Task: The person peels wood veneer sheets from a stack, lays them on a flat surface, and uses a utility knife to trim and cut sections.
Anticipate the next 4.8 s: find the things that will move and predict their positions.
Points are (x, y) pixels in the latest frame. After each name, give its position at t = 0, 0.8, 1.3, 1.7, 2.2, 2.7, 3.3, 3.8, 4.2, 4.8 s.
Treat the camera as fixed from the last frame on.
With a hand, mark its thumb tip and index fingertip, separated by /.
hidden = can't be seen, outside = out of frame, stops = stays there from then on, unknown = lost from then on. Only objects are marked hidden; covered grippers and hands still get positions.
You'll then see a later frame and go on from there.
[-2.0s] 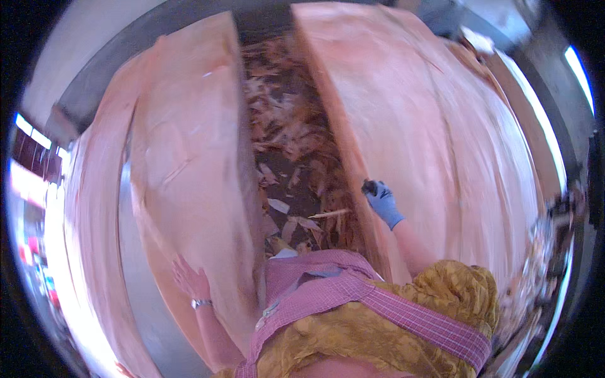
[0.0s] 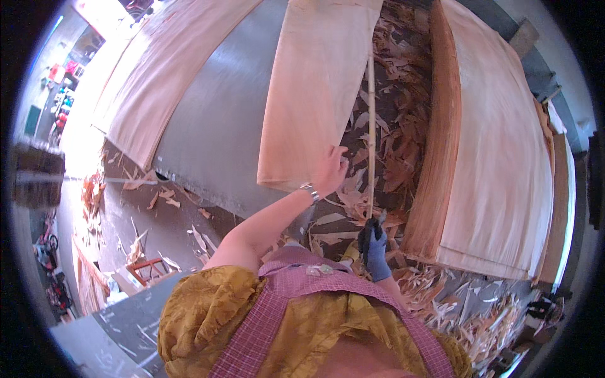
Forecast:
utility knife: (380, 221) (278, 228) (235, 213) (228, 235) (238, 242) (284, 179) (420, 229) (513, 255) (544, 256) (537, 264)
long bamboo stick: (372, 132) (232, 108) (233, 191) (227, 200) (240, 206) hidden hidden hidden hidden hidden
large cracked veneer sheet: (317, 90) (315, 74) (292, 79) (274, 77) (276, 75) (291, 66) (397, 108) (480, 142) (512, 158) (521, 181)
left hand: (346, 163)/(345, 152) (312, 153)/(312, 152) (204, 148)/(204, 145) (193, 153)/(195, 150) (194, 153)/(196, 150) (200, 156)/(203, 154) (313, 192)/(315, 190) (462, 228)/(465, 228) (482, 244)/(475, 240) (462, 222)/(461, 223)
right hand: (369, 224)/(365, 224) (270, 237)/(272, 223) (227, 219)/(231, 211) (219, 232)/(228, 230) (231, 242)/(240, 238) (272, 180)/(288, 173) (412, 229)/(406, 231) (510, 252)/(506, 257) (542, 256)/(539, 254) (534, 264)/(532, 265)

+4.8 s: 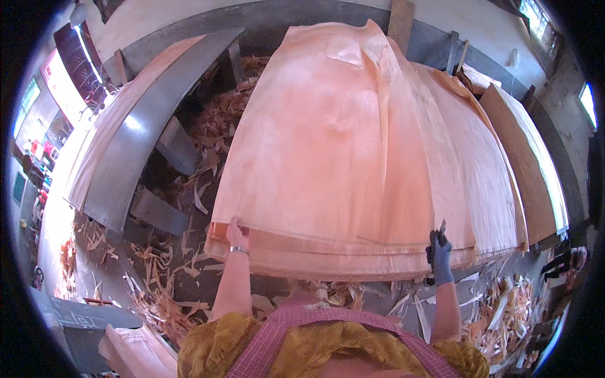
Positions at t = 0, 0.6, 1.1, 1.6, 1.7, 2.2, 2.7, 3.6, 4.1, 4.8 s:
utility knife: (441, 231) (436, 252) (429, 247) (436, 232) (441, 237) (450, 230) (442, 238) (434, 278) (429, 254) (449, 262)
long bamboo stick: hidden hidden (392, 163) hidden hidden hidden hidden (402, 197) (428, 239) (444, 247)
large cracked veneer sheet: (331, 142) (334, 156) (323, 156) (328, 163) (330, 177) (334, 179) (336, 186) (337, 165) (346, 155) (354, 154)
left hand: (232, 214)/(238, 216) (233, 231)/(237, 229) (227, 233)/(228, 232) (224, 231)/(225, 232) (235, 232)/(236, 234) (241, 233)/(241, 238) (237, 241)/(237, 244) (271, 239)/(264, 232) (337, 246)/(341, 237) (323, 241)/(320, 234)
right hand: (433, 232)/(432, 236) (429, 253)/(427, 256) (421, 248)/(421, 249) (429, 234)/(427, 234) (436, 239)/(433, 239) (444, 235)/(444, 233) (434, 242)/(436, 237) (429, 275)/(432, 279) (425, 255)/(427, 257) (443, 263)/(441, 269)

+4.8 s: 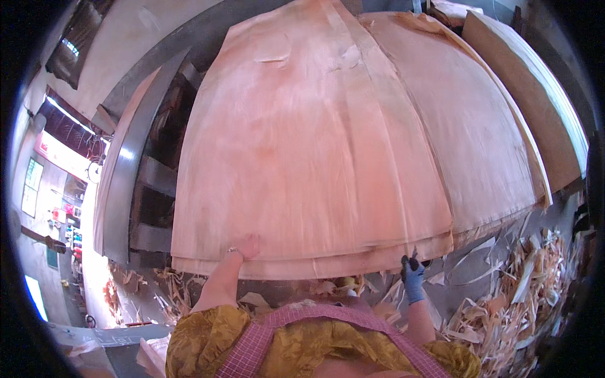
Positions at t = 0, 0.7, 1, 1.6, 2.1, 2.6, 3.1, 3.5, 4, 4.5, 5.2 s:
utility knife: (414, 256) (455, 266) (447, 239) (350, 246) (190, 224) (144, 233) (120, 245) (104, 240) (105, 243) (98, 232) (88, 230)
long bamboo stick: (406, 236) (435, 189) (418, 167) (305, 141) (139, 177) (97, 187) (98, 218) (92, 221) (93, 217) (92, 213) (93, 237)
large cracked veneer sheet: (298, 142) (325, 174) (311, 170) (102, 189) stops
large veneer sheet with a hole: (101, 183) (101, 183) (101, 183) (101, 183) (101, 183) (101, 183) (101, 183) (101, 183) (105, 206) (106, 204) (99, 207)
left hand: (257, 247)/(258, 239) (256, 246)/(254, 232) (257, 247)/(254, 234) (151, 262)/(142, 248) unknown
right hand: (404, 258)/(404, 265) (449, 263)/(453, 265) (442, 241)/(444, 245) (343, 246)/(344, 256) (187, 227)/(194, 232) (136, 228)/(138, 225) (113, 235)/(116, 238) (104, 243)/(106, 244) (104, 243)/(106, 235) (98, 234)/(99, 230) (87, 231)/(89, 228)

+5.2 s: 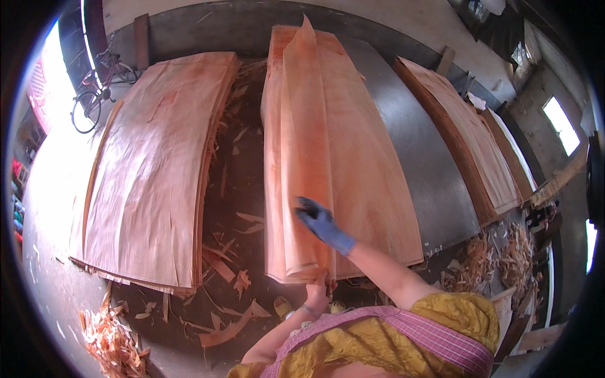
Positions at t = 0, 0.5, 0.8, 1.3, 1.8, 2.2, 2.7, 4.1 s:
utility knife: (301, 210) (346, 256) (348, 260) (287, 241) (290, 238) (271, 233) (307, 222) (339, 276)
long bamboo stick: (337, 234) (336, 289) (336, 289) (336, 289) (336, 289) (336, 289) (336, 289) (337, 240)
large veneer sheet with a hole: (304, 156) (306, 170) (301, 180) (303, 179) (299, 179) (297, 183) (291, 181) (288, 161)
left hand: (324, 269)/(325, 273) (304, 273)/(297, 274) (257, 248)/(252, 263) (273, 257)/(277, 265) (266, 257)/(267, 259) (265, 255)/(267, 254) (254, 255)/(258, 257) (230, 252)/(235, 258)
right hand: (295, 216)/(296, 205) (341, 261)/(344, 260) (345, 264)/(347, 261) (288, 250)/(292, 236) (285, 248)/(291, 232) (265, 246)/(271, 245) (304, 235)/(306, 237) (328, 279)/(339, 274)

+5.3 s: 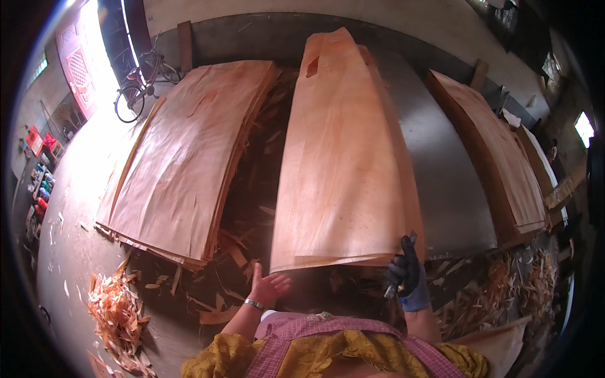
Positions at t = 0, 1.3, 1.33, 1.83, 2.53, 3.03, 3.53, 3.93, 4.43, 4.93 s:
utility knife: (411, 239) (487, 237) (492, 237) (500, 225) (475, 261) (496, 259) (468, 234) (481, 314) (468, 372) (519, 316)
long bamboo stick: (390, 289) hidden hidden hidden (481, 250) (497, 184) hidden hidden hidden hidden
large veneer sheet with a hole: (340, 161) (413, 155) (419, 154) (440, 161) (446, 175) (437, 174) (432, 174) (440, 145) stops
narrow veneer strip: hidden hidden hidden hidden hidden hidden (523, 328) (523, 328) (510, 353) (545, 320)
left hand: (257, 264)/(279, 273) (398, 236)/(398, 239) (400, 237)/(400, 239) (414, 240)/(415, 243) (457, 245)/(448, 228) (450, 247)/(443, 230) (430, 229)/(426, 223) (435, 208)/(433, 199) (501, 237)/(503, 232) (508, 313)/(507, 309)
right hand: (407, 244)/(407, 251) (478, 242)/(483, 237) (479, 242)/(483, 237) (499, 225)/(497, 231) (475, 260)/(474, 262) (495, 259)/(493, 260) (469, 236)/(465, 234) (482, 310)/(480, 313) (469, 369)/(468, 373) (520, 313)/(517, 316)

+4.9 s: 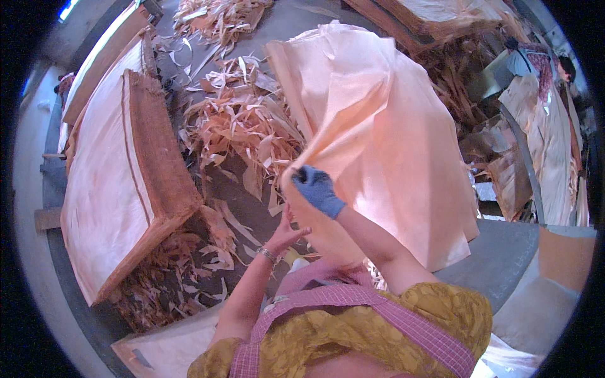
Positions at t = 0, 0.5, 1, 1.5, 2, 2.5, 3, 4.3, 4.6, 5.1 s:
utility knife: (299, 175) (213, 141) (166, 263) (146, 328) (131, 349) outside (135, 350) outside outside (139, 371)
narrow veneer strip: (331, 142) (97, 282) (128, 336) (160, 359) (151, 363) outside outside outside outside outside
left hand: (304, 228)/(288, 206) (139, 315)/(131, 310) outside outside outside outside (136, 355)/(136, 358) (146, 367)/(149, 367) outside/(168, 376) outside
right hand: (293, 179)/(300, 177) (213, 170)/(207, 140) (168, 268)/(176, 268) (147, 327)/(146, 322) (131, 347)/(130, 346) outside (133, 348)/(133, 348) outside outside (136, 370)/(139, 374)

